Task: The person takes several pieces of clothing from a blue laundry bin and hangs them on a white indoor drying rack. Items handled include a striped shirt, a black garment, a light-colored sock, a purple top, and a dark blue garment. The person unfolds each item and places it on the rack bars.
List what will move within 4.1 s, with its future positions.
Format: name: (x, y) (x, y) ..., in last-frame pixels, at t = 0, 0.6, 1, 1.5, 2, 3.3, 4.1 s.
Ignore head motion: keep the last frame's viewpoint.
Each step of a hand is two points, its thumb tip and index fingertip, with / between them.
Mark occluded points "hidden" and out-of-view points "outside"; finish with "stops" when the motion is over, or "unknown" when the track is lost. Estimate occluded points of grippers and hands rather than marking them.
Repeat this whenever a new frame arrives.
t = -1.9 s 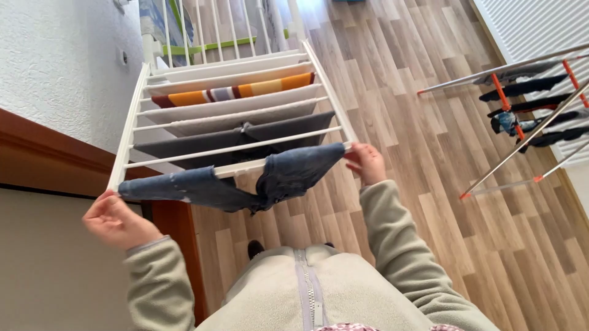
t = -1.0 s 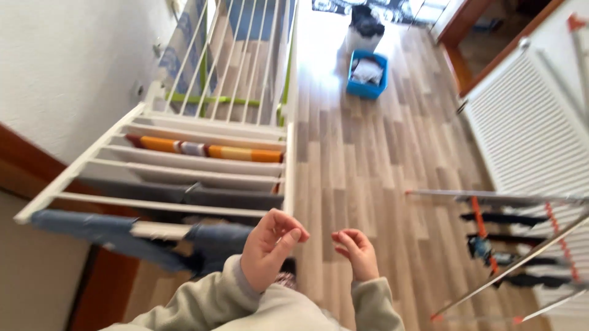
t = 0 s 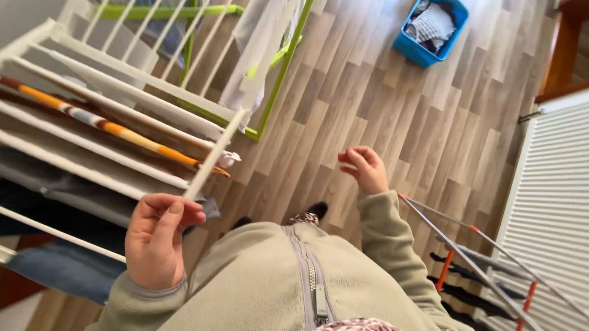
left hand: (176, 205)/(178, 203) (352, 119)/(348, 119) outside outside outside (450, 9)/(443, 8) (435, 17)/(436, 13)
right hand: (349, 151)/(349, 153) (404, 98)/(402, 99) (474, 22)/(468, 26) outside outside (457, 4)/(455, 6) (421, 34)/(421, 46)

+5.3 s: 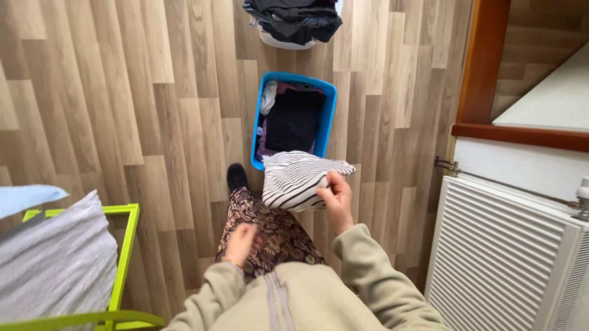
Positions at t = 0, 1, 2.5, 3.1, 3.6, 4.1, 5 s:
black-and-white striped shirt: (299, 179) outside outside outside outside outside outside
left hand: (254, 225)/(256, 233) outside outside outside outside outside outside
right hand: (319, 189)/(325, 188) outside outside outside unknown

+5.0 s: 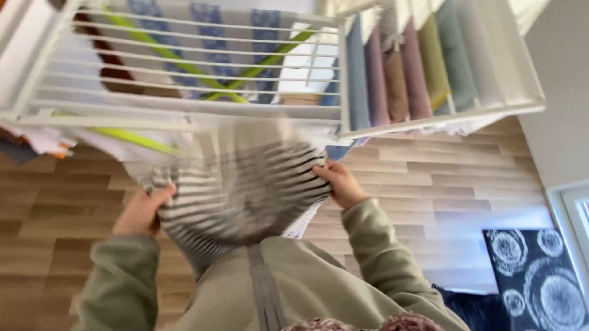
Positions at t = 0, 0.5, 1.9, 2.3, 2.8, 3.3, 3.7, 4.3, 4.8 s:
black-and-white striped shirt: (244, 193) (260, 188) (160, 25) (184, 48) (211, 66) (251, 8) (281, 35) (252, 52) (247, 45)
left hand: (176, 186)/(171, 178) (215, 173)/(217, 177) (54, 14)/(61, 14) (112, 12)/(117, 16) (177, 3)/(174, 1) (260, 10)/(260, 9) (270, 6)/(277, 24) (181, 35)/(185, 36) (179, 22)/(179, 29)
right hand: (315, 165)/(314, 164) (293, 175)/(295, 166) (267, 50)/(263, 17) (288, 91)/(292, 78) (299, 115)/(295, 116) (296, 77)/(299, 71) (307, 49)/(306, 37) (339, 46)/(341, 46) (347, 38)/(352, 41)

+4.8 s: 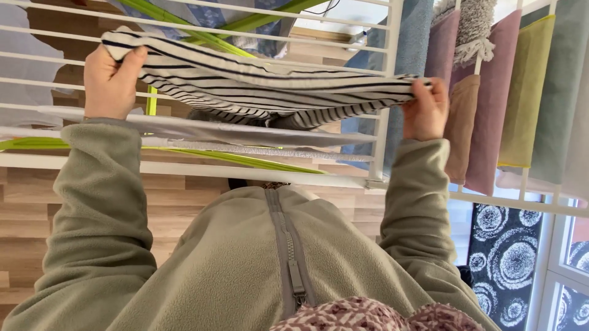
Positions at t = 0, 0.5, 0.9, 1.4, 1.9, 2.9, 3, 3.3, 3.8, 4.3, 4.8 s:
black-and-white striped shirt: (262, 90) (276, 95) (278, 81) (278, 101) (275, 117) (273, 118) (270, 114) (270, 107) (273, 109) (271, 114) (272, 115)
left hand: (144, 48)/(146, 60) (160, 57)/(147, 72) (182, 47)/(180, 32) (210, 96)/(198, 101) (189, 96)/(190, 89) (170, 104)/(163, 103) (162, 98)/(156, 97) (160, 80)/(156, 82) (167, 89)/(160, 81) (166, 95)/(172, 94) (172, 105)/(175, 98)
right hand: (418, 82)/(424, 87) (417, 88)/(426, 93) (387, 91)/(393, 93) (335, 112)/(352, 114) (357, 113)/(361, 111) (375, 125)/(378, 125) (381, 119)/(382, 120) (379, 105)/(381, 107) (388, 109)/(383, 107) (372, 119)/(368, 113) (371, 120)/(369, 115)

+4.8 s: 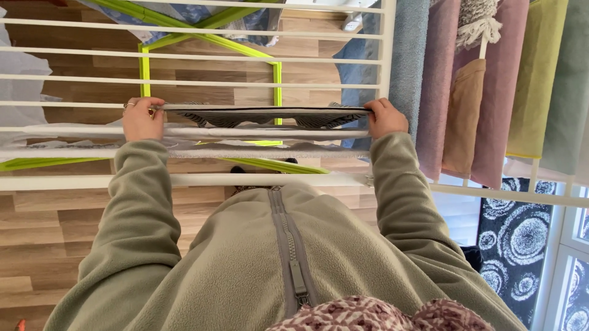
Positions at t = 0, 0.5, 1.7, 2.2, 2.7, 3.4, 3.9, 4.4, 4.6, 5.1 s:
left hand: (162, 112)/(163, 104) (158, 114)/(157, 113) (153, 102)/(145, 106) (212, 116)/(206, 101) (240, 123)/(230, 103) (271, 124)/(268, 102) (323, 115)/(330, 102) (341, 112)/(352, 105) (344, 116)/(357, 105) (318, 125)/(329, 106)
right hand: (370, 114)/(367, 108) (370, 111)/(368, 104) (367, 109)/(365, 103) (367, 113)/(368, 106) (373, 114)/(380, 108) (366, 120)/(367, 119) (361, 118)/(370, 116) (369, 112)/(368, 114) (374, 107)/(374, 110) (377, 106)/(378, 111)

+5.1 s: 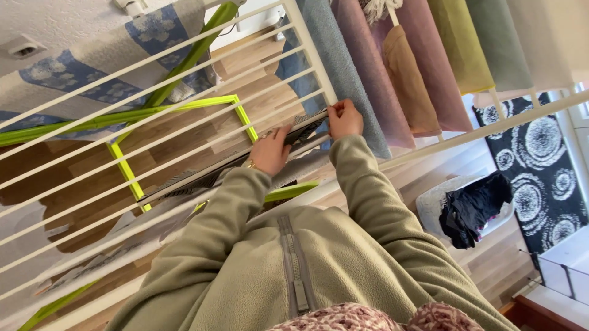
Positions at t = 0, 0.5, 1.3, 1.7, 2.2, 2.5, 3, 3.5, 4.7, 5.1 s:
black-and-white striped shirt: (235, 163) (247, 160) (248, 163) (236, 167) stops
left hand: (288, 148)/(289, 127) (195, 202)/(190, 189) (181, 203)/(179, 196) (148, 209)/(143, 191) (156, 193)/(156, 177) (243, 213)/(251, 208) (363, 306)/(366, 307) outside outside/(376, 330) outside
right hand: (330, 108)/(333, 111) (331, 112)/(337, 114) (301, 150)/(308, 152) (280, 180)/(287, 184) (296, 207)/(305, 211) (325, 236)/(335, 240) (395, 312)/(401, 317) outside (407, 305)/(405, 307) (384, 281)/(382, 281)

